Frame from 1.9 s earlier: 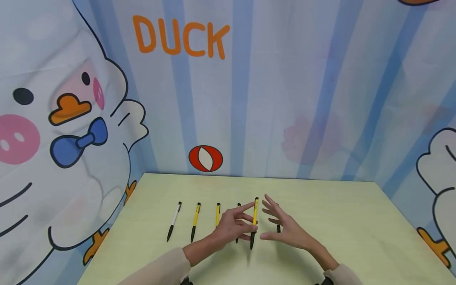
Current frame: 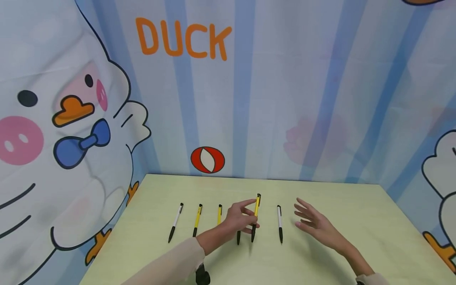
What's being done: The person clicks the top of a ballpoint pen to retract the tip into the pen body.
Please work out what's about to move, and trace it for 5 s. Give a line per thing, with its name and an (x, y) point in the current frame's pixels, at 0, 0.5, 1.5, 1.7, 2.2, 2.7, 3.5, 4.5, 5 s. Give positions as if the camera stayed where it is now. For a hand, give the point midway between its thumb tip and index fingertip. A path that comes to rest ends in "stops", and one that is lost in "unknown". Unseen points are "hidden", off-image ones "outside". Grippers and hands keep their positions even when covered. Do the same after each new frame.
white ballpoint pen with black grip: (280, 223) (280, 223) (280, 223) (280, 223) (280, 223) (280, 224) (280, 221) (250, 217) (246, 220)
left hand: (254, 204) (258, 204) (260, 212) (259, 213) (266, 207) (277, 215) (278, 212) (250, 203) (246, 204)
right hand: (289, 204) (307, 208) (313, 213) (314, 214) (314, 215) (313, 215) (309, 216) (287, 210) (266, 203)

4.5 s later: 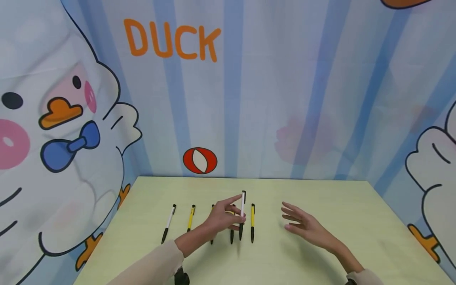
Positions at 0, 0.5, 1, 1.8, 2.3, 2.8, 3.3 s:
white ballpoint pen with black grip: (242, 215) (238, 219) (242, 223) (243, 221) (244, 220) (237, 223) (241, 222)
left hand: (243, 202) (238, 203) (241, 206) (243, 205) (243, 206) (237, 210) (242, 209)
right hand: (279, 208) (258, 201) (245, 207) (242, 208) (248, 205) (264, 205) (280, 207)

